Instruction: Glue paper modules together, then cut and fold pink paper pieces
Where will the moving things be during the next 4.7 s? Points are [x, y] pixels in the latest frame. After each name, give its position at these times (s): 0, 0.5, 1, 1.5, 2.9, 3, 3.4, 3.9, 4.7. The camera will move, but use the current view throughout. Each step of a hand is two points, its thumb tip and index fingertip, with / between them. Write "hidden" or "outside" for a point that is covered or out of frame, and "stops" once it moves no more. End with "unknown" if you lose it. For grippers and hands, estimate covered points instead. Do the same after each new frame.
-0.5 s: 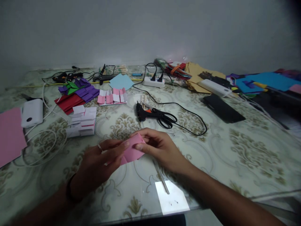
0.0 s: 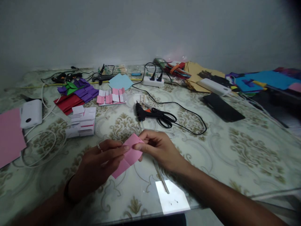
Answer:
pink paper piece: [125, 158] [120, 177] [130, 180] [130, 179] [130, 173] [127, 168] [118, 154] [111, 126] [122, 139]
left hand: [119, 153]/[130, 150] [122, 157]/[126, 148] [124, 158]/[123, 154] [124, 153]/[123, 153] [119, 148]/[119, 156] [116, 145]/[116, 153] [104, 135]/[105, 139] [93, 122]/[92, 124] [116, 143]/[111, 146]
right hand: [132, 149]/[137, 149] [125, 160]/[134, 161] [124, 159]/[131, 162] [121, 161]/[136, 162] [121, 167]/[129, 170] [120, 170]/[130, 172] [121, 180]/[135, 176] [133, 137]/[131, 135] [133, 141]/[134, 131]

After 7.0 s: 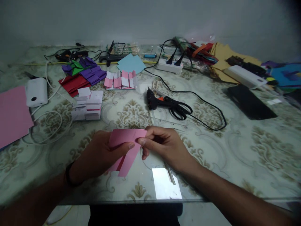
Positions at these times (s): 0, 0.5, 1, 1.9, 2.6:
pink paper piece: [126, 148] [122, 151] [123, 150] [122, 152] [122, 155]

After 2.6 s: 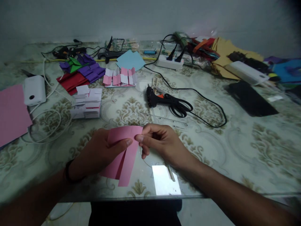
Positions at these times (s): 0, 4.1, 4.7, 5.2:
pink paper piece: [121, 153] [125, 142] stops

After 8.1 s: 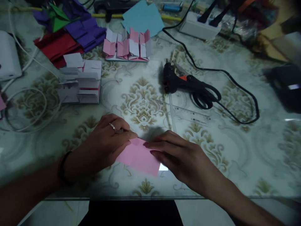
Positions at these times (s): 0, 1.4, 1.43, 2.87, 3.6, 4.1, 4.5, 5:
pink paper piece: [138, 156] [137, 146] [138, 145] [155, 151] [141, 126] [143, 127] [143, 134] [146, 137]
left hand: [126, 137]/[136, 139] [121, 136]/[125, 121] [123, 139]/[125, 119] [151, 145]/[150, 149] [125, 117]/[125, 119] [121, 114]/[129, 113] [126, 117]/[136, 120] [139, 134]/[143, 127]
right hand: [155, 151]/[145, 150] [154, 134]/[142, 130] [155, 133]/[143, 129] [166, 149]/[166, 158] [174, 125]/[177, 131] [159, 134]/[158, 112] [154, 139]/[145, 128] [154, 134]/[146, 125]

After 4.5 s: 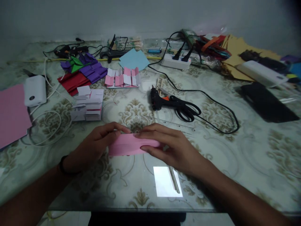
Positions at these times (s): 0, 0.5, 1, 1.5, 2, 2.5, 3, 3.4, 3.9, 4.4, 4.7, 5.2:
pink paper piece: [134, 144] [135, 146] [137, 146] [137, 146] [137, 148] [136, 142] [135, 143] [135, 144] [135, 143] [135, 142] [135, 138] [134, 142]
left hand: [121, 131]/[129, 133] [130, 143]/[133, 138] [129, 142]/[132, 139] [129, 140]/[133, 137] [129, 142]/[133, 136] [129, 142]/[131, 132] [128, 144]/[130, 132] [128, 144]/[130, 134] [128, 144]/[128, 132] [126, 140]/[125, 131] [125, 139]/[124, 128] [128, 144]/[132, 135]
right hand: [142, 147]/[135, 139] [142, 143]/[136, 137] [144, 138]/[138, 136] [144, 143]/[137, 138] [150, 138]/[137, 141] [142, 143]/[136, 137] [141, 145]/[136, 132] [141, 144]/[136, 133] [141, 143]/[139, 132] [143, 142]/[141, 130] [145, 138]/[144, 127] [139, 147]/[137, 134]

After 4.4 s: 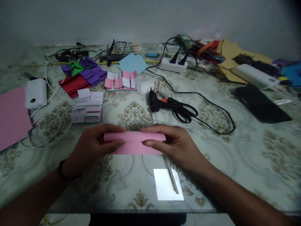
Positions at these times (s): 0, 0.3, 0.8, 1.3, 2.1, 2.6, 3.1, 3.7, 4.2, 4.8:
pink paper piece: [135, 143] [134, 139] [133, 143] [136, 145] [133, 145] [132, 142] [131, 143] [133, 143] [137, 149] [138, 157]
left hand: [126, 141]/[125, 132] [125, 140]/[123, 130] [127, 145]/[131, 137] [126, 143]/[130, 136] [126, 143]/[128, 138] [125, 141]/[128, 136] [126, 142]/[130, 137] [125, 144]/[131, 139] [127, 148]/[133, 143] [126, 153]/[134, 150]
right hand: [142, 143]/[139, 131] [144, 139]/[143, 128] [138, 147]/[136, 135] [142, 150]/[143, 137] [145, 145]/[145, 132] [145, 137]/[152, 148] [141, 137]/[149, 152] [138, 141]/[140, 148] [139, 153]/[149, 155] [140, 162]/[154, 163]

